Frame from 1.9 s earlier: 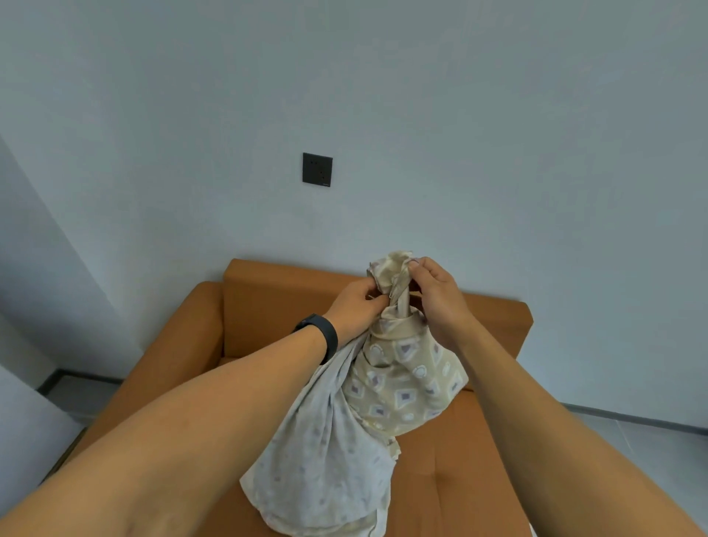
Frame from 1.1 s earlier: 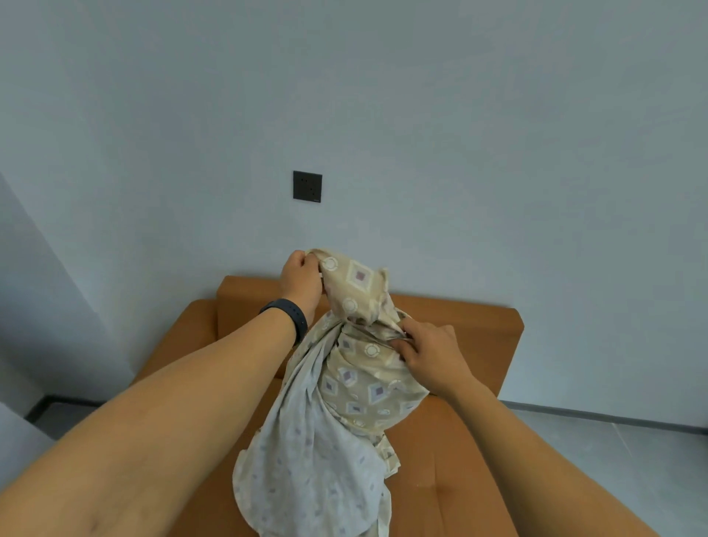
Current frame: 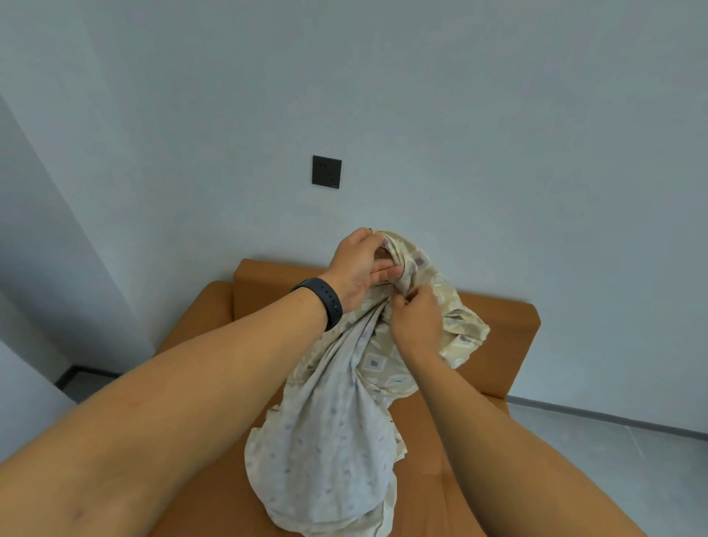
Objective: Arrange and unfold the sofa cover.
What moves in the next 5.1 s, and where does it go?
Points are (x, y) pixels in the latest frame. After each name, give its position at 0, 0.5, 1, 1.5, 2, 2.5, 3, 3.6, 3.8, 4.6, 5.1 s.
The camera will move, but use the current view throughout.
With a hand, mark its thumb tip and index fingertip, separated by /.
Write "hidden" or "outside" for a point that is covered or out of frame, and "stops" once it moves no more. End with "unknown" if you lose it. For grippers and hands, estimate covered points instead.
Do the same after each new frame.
beige diamond-patterned sofa cover: (348, 387) (354, 374) (357, 365) (349, 401) (371, 403) (352, 409) (357, 407) (356, 414) (369, 429) (352, 470) (354, 453)
left hand: (384, 241)/(383, 246) (379, 291)/(379, 287) (279, 262)/(282, 265) (379, 314)/(379, 279) (388, 307)/(381, 318) (389, 283)/(381, 297) (380, 338)/(386, 289) (351, 322)/(348, 309) (387, 362)/(390, 360) (370, 394)/(377, 403) (334, 401)/(296, 379)
right hand: (397, 291)/(403, 300) (418, 251)/(400, 253) (487, 252)/(468, 261) (412, 265)/(404, 282) (454, 277)/(443, 306) (369, 316)/(389, 313) (413, 286)/(404, 286) (445, 289)/(433, 299) (423, 297)/(408, 312) (391, 427)/(392, 412) (399, 377)/(394, 396)

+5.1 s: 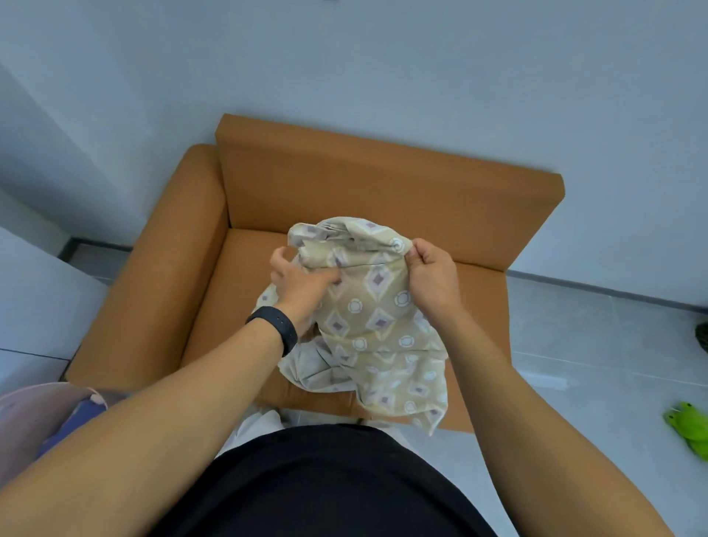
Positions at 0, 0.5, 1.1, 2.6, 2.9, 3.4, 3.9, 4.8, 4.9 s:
beige diamond-patterned sofa cover: (360, 321) (350, 326) (373, 313) (408, 322) (391, 325) (394, 306) (379, 333) (392, 292) (390, 264)
left hand: (338, 272)/(296, 250) (375, 249)/(383, 248) (375, 248)/(367, 234) (421, 243)/(403, 264) (451, 232)/(424, 249) (400, 243)/(404, 217) (404, 249)/(426, 249) (393, 184)/(380, 194) (395, 72)/(379, 82)
right hand: (411, 249)/(404, 268) (372, 287)/(377, 247) (435, 243)/(415, 274) (534, 249)/(525, 236) (437, 270)/(447, 266) (522, 203)/(510, 199) (428, 256)/(435, 210) (586, 100)/(562, 88) (617, 74)/(596, 59)

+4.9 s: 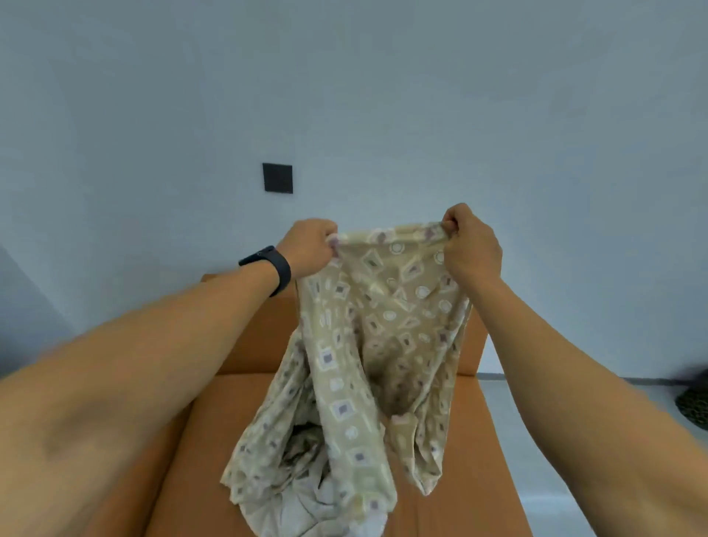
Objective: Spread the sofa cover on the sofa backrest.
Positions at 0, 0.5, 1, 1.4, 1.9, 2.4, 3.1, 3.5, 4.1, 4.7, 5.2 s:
beige diamond-patterned sofa cover: (348, 382) (357, 314) (359, 270) (374, 301) (356, 342) (356, 333) (334, 343) (342, 331) (322, 334) (270, 311) (220, 371)
left hand: (331, 245)/(320, 253) (306, 216)/(313, 225) (322, 132)/(314, 138) (309, 174)/(297, 180) (353, 182)/(356, 188) (279, 214)/(280, 225) (292, 201)/(296, 203) (216, 182)/(227, 192) (265, 166)/(282, 156) (106, 143)/(122, 153) (110, 262)/(123, 267)
right hand: (463, 235)/(448, 229) (505, 123)/(490, 114) (526, 118)/(517, 109) (542, 141)/(529, 138) (391, 195)/(400, 177) (461, 181)/(446, 172) (405, 171)/(389, 158) (470, 171)/(467, 168) (350, 178)/(336, 178) (369, 182)/(375, 186) (327, 277)/(336, 285)

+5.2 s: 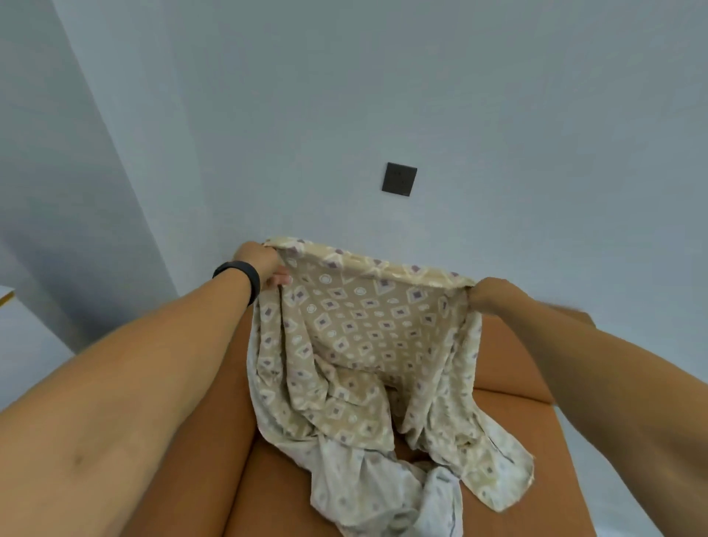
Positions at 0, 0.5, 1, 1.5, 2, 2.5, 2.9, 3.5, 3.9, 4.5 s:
beige diamond-patterned sofa cover: (365, 382) (357, 334) (400, 352) (377, 320) (355, 332) (356, 324) (369, 328) (392, 339) (395, 346) (415, 329)
left hand: (268, 256)/(277, 262) (274, 206)/(261, 201) (336, 277)/(335, 280) (321, 229)/(298, 216) (321, 262)/(311, 273) (346, 265)/(337, 278) (374, 273)/(369, 281) (385, 276)/(383, 276) (422, 314)/(417, 282) (429, 311)/(427, 282)
right hand: (476, 300)/(484, 310) (418, 228)/(431, 223) (417, 281)/(413, 284) (400, 274)/(402, 251) (385, 274)/(386, 279) (389, 273)/(393, 284) (391, 272)/(392, 280) (442, 304)/(449, 305) (452, 322)/(457, 327) (474, 268)/(473, 263)

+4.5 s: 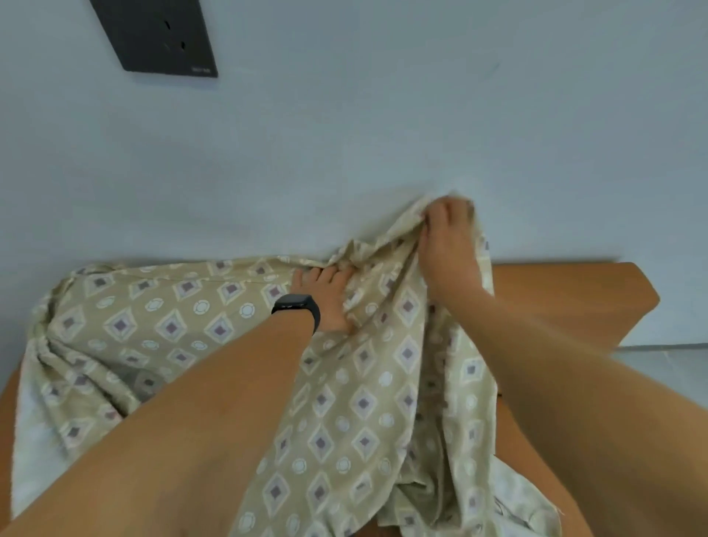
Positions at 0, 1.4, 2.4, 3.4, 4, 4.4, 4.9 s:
beige diamond-patterned sofa cover: (332, 382) (362, 387) (463, 352) (441, 358) (460, 351) (449, 325) (507, 367)
left hand: (360, 328)/(351, 265) (410, 332)/(425, 285) (481, 272)/(459, 263) (456, 268)/(446, 273) (456, 263)/(439, 275) (516, 267)/(488, 275) (563, 290)/(543, 284)
right hand: (435, 231)/(431, 220) (486, 315)/(505, 302) (571, 235)/(578, 242) (550, 266)/(542, 265) (546, 269)/(542, 269) (554, 273)/(550, 274) (604, 294)/(599, 304)

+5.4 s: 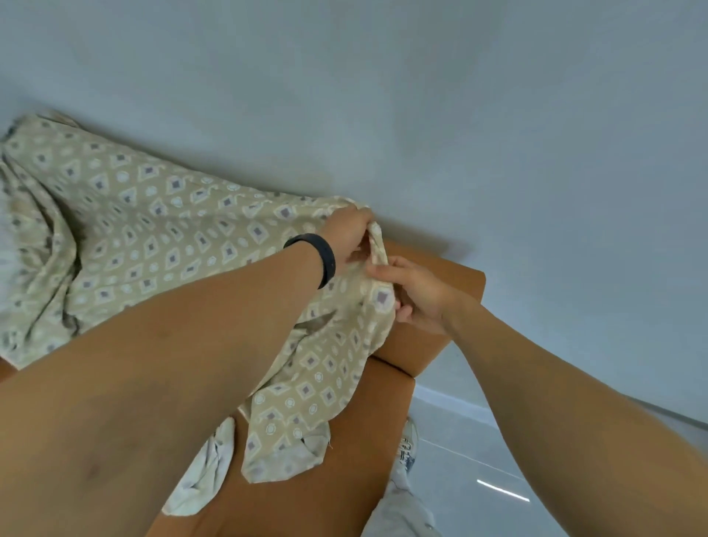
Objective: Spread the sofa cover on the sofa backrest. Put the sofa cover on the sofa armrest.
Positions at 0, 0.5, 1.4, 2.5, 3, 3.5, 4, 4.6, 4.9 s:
beige diamond-patterned sofa cover: (199, 249) (248, 214) (251, 269) (272, 264) (275, 253) (271, 267) (211, 278) stops
left hand: (369, 221)/(373, 227) (369, 153)/(365, 163) (341, 264)/(348, 235) (387, 257)/(388, 243) (386, 207)/(382, 217) (393, 264)/(399, 248) (223, 312)/(234, 311) (32, 419)/(58, 416) (49, 514)/(79, 503)
right hand: (364, 274)/(368, 274) (500, 233)/(499, 247) (440, 294)/(440, 283) (444, 294)/(459, 284) (504, 260)/(502, 265) (429, 292)/(439, 262) (266, 300)/(264, 275) (52, 437)/(81, 383) (59, 527)/(83, 466)

